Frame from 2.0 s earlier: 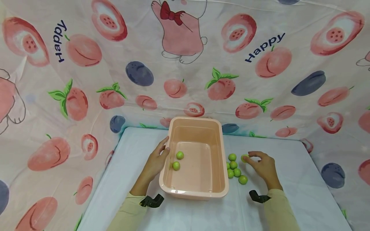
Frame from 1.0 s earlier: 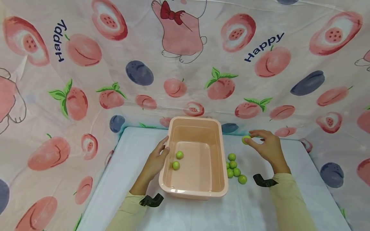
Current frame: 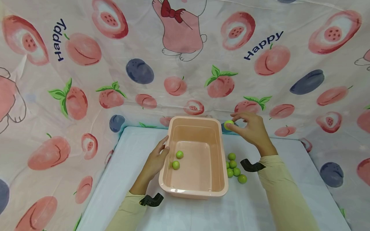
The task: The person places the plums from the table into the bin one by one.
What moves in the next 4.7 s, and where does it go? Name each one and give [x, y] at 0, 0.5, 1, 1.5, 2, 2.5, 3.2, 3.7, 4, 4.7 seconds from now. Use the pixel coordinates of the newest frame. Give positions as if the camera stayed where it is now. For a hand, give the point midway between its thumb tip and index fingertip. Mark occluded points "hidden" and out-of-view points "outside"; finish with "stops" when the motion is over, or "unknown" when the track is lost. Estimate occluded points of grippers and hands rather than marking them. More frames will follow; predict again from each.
green plum: [229, 125] [217, 120] [209, 116] [203, 113] [201, 114] [199, 115] [196, 157] stops
right hand: [230, 125] [217, 122] [207, 120] [200, 119] [198, 119] [197, 119] [198, 120] [203, 120] [213, 119] [240, 123]

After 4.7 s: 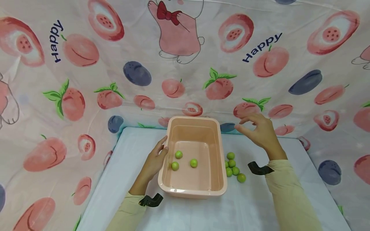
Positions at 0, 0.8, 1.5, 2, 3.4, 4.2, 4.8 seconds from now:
green plum: [241, 178] [241, 178] [241, 178] [241, 178] [241, 178] [242, 176] [245, 166]
right hand: [238, 125] [247, 146] [244, 163] [242, 170] [241, 176] [243, 171] [245, 163]

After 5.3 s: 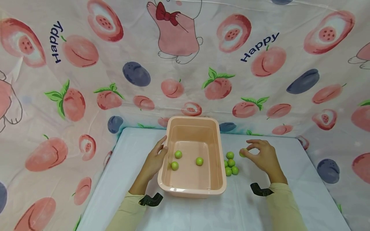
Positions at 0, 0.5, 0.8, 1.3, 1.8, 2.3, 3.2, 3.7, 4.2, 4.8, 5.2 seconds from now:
green plum: [243, 153] [240, 141] [236, 136] [225, 127] [211, 123] [200, 122] [197, 122] [196, 122] [190, 157] stops
right hand: [244, 151] [241, 141] [237, 135] [227, 126] [212, 123] [201, 122] [198, 122] [197, 123] [200, 122] [216, 122] [230, 125]

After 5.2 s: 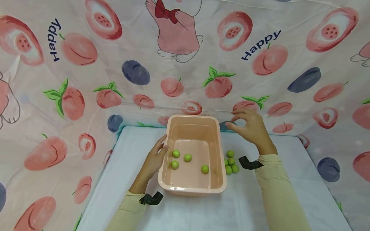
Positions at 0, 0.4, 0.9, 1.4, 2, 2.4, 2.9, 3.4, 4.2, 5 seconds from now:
green plum: [235, 169] [235, 169] [235, 169] [235, 169] [235, 169] [235, 169] [235, 170] [235, 170] [237, 167] [241, 153]
right hand: [230, 124] [237, 133] [241, 144] [239, 154] [237, 163] [237, 166] [236, 168] [236, 169] [238, 164] [242, 153]

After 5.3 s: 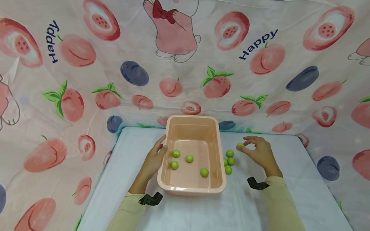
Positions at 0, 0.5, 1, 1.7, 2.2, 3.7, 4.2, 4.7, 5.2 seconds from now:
green plum: [240, 147] [236, 137] [228, 129] [215, 125] [207, 122] [200, 122] [189, 161] stops
right hand: [241, 147] [237, 137] [230, 130] [217, 125] [209, 124] [201, 121] [201, 121] [205, 122] [217, 122]

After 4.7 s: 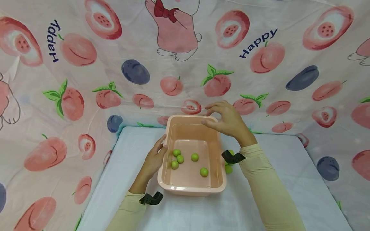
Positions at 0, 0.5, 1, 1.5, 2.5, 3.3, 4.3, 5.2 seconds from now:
green plum: [231, 152] [231, 152] [231, 152] [231, 152] [231, 152] [230, 153] [231, 147] [230, 129]
right hand: [206, 121] [218, 121] [226, 123] [230, 128] [231, 144] [230, 151] [231, 146] [230, 129]

